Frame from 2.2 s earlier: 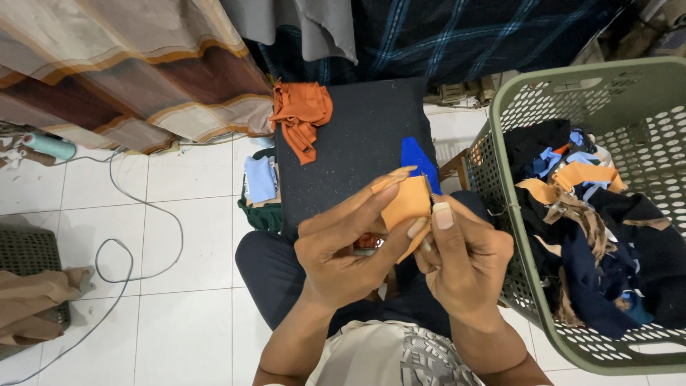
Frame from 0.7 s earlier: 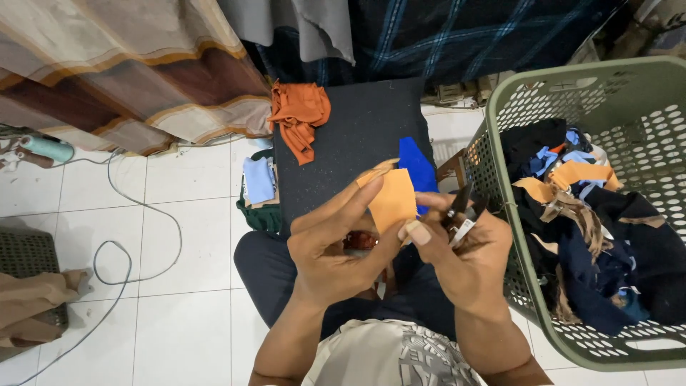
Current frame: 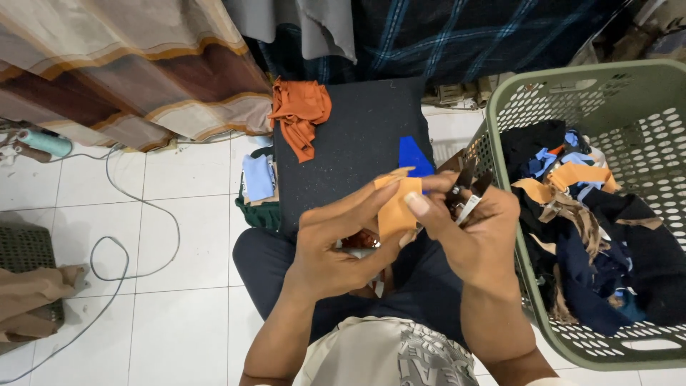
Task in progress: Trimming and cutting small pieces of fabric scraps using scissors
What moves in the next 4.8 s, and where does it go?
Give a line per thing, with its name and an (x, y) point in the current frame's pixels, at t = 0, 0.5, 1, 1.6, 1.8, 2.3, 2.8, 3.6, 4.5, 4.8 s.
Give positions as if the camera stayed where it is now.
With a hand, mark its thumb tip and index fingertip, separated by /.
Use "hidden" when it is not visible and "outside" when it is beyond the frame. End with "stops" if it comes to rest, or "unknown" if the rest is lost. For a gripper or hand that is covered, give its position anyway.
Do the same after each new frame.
light orange fabric strip: (396, 209) (388, 184) (372, 193) (378, 193) (377, 191) (372, 194) (368, 196) (371, 195) (371, 197) (374, 203)
small thread snip scissors: (467, 194) (452, 198) (442, 196) (428, 206) (426, 205) (420, 203) (416, 203) stops
left hand: (405, 232)/(393, 187) (395, 192)/(396, 188) (393, 201)/(383, 186) (399, 201)/(398, 186) (398, 199)/(397, 186) (392, 202)/(392, 189) (391, 202)/(392, 191) (391, 202)/(390, 187) (391, 205)/(392, 193) (390, 208)/(393, 203)
right hand: (414, 195)/(411, 194) (401, 193)/(406, 184) (451, 200)/(417, 185) (435, 215)/(425, 183) (433, 216)/(421, 185) (429, 214)/(417, 185) (426, 217)/(413, 186) stops

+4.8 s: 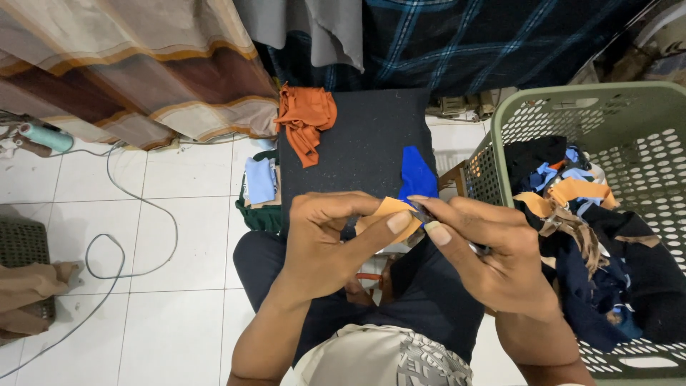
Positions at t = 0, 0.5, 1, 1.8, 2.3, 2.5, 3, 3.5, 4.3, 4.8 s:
light orange fabric strip: (388, 213) (388, 227) (390, 226) (392, 226) (392, 226) (389, 225) (403, 199) (393, 169) (373, 190) (382, 175)
small thread snip scissors: (424, 216) (421, 221) (417, 222) (418, 222) (453, 223) (454, 222) (464, 154) (455, 81) (401, 158) (412, 146)
left hand: (404, 219)/(407, 214) (406, 230)/(407, 229) (409, 230)/(409, 229) (410, 231)/(410, 233) (411, 227)/(417, 227) (409, 229)/(415, 224) (389, 243)/(393, 181) (376, 246)/(387, 230) (382, 201)/(373, 164) (387, 205)/(398, 184)
right hand: (434, 231)/(422, 199) (434, 238)/(418, 202) (432, 237)/(414, 208) (432, 238)/(418, 210) (417, 227)/(414, 205) (414, 214)/(414, 217) (424, 150)/(431, 156) (428, 84)/(429, 105) (376, 166)/(375, 173) (380, 152)/(381, 158)

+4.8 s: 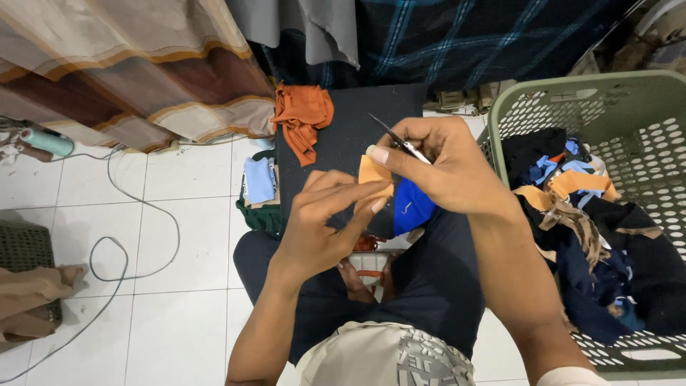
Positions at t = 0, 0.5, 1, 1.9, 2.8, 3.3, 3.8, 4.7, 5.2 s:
light orange fabric strip: (374, 174) (372, 188) (384, 191) (381, 190) (384, 194) (387, 195) (388, 193) (394, 200) (394, 200)
small thread snip scissors: (403, 144) (425, 198) (418, 215) (411, 215) (414, 216) (417, 213) (442, 222) (426, 216) (424, 216)
left hand: (380, 203)/(389, 183) (386, 214)/(356, 159) (402, 220)/(366, 174) (387, 213)/(364, 179) (395, 218)/(368, 185) (397, 215)/(373, 185) (395, 214)/(377, 176) (400, 223)/(377, 186) (401, 222)/(375, 183)
right hand: (371, 151)/(373, 156) (433, 204)/(419, 167) (425, 233)/(422, 203) (417, 232)/(414, 201) (417, 234)/(415, 206) (423, 232)/(416, 202) (412, 214)/(414, 218) (438, 225)/(420, 200) (438, 227)/(421, 208)

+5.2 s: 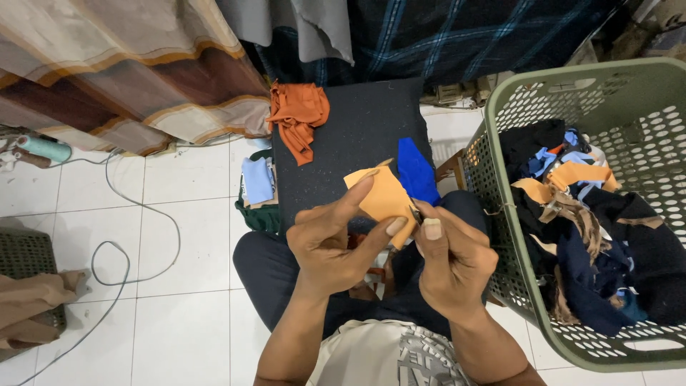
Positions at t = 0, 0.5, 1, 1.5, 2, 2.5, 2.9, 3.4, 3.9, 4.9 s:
light orange fabric strip: (387, 199) (386, 199) (387, 198) (389, 201) (389, 202) (390, 204) (390, 206) (390, 208) (392, 209) (367, 191)
small thread snip scissors: (418, 214) (417, 215) (418, 213) (418, 214) (417, 214) (417, 213) (416, 213) (416, 214) (416, 213) (435, 223)
left hand: (395, 222)/(367, 184) (395, 221)/(365, 185) (397, 222)/(366, 184) (398, 225)/(370, 187) (398, 226)/(370, 189) (398, 228)/(372, 191) (399, 229)/(371, 191) (400, 232)/(375, 192) (402, 232)/(377, 193) (387, 213)/(347, 166)
right hand: (432, 226)/(415, 206) (432, 225)/(415, 205) (431, 225)/(419, 207) (431, 225)/(415, 202) (432, 224)/(421, 207) (431, 224)/(413, 208) (430, 224)/(416, 207) (429, 226)/(417, 207) (429, 227)/(416, 209) (397, 226)/(402, 225)

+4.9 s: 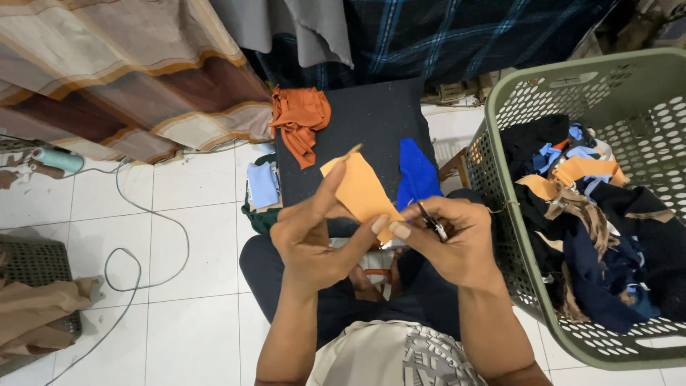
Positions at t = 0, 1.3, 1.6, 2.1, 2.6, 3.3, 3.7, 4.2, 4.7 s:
light orange fabric strip: (362, 192) (380, 192) (381, 196) (378, 199) stops
small thread snip scissors: (432, 222) (425, 209) (426, 211) (423, 207) (415, 215) (414, 211) stops
left hand: (382, 213)/(340, 168) (373, 201)/(358, 173) (380, 203)/(365, 171) (383, 219)/(352, 177) (386, 229)/(359, 190) (392, 224)/(363, 186) (386, 228)/(360, 191) stops
right hand: (394, 226)/(400, 224) (389, 198)/(389, 183) (396, 204)/(397, 182) (431, 210)/(416, 194) (426, 214)/(411, 199) (428, 210)/(411, 193) (425, 211)/(410, 195) (419, 208)/(408, 195) (418, 205)/(410, 195)

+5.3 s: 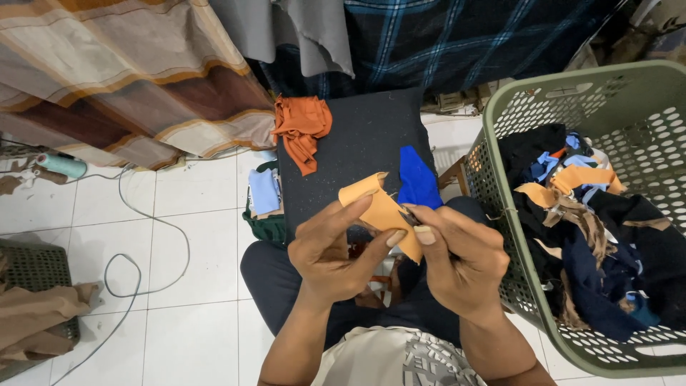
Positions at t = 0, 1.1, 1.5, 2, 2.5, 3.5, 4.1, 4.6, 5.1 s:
light orange fabric strip: (382, 212) (382, 211) (383, 213) (384, 213) (387, 215) (392, 219) stops
left hand: (391, 235)/(364, 200) (396, 235)/(368, 199) (396, 237)/(368, 201) (401, 237)/(373, 200) (396, 242)/(371, 206) (402, 249)/(378, 207) (402, 250)/(378, 211) (403, 253)/(379, 212) (407, 253)/(383, 212)
right hand: (418, 216)/(410, 201) (419, 216)/(407, 200) (420, 217)/(409, 202) (418, 214)/(411, 204) (436, 213)/(413, 197) (431, 220)/(409, 208) stops

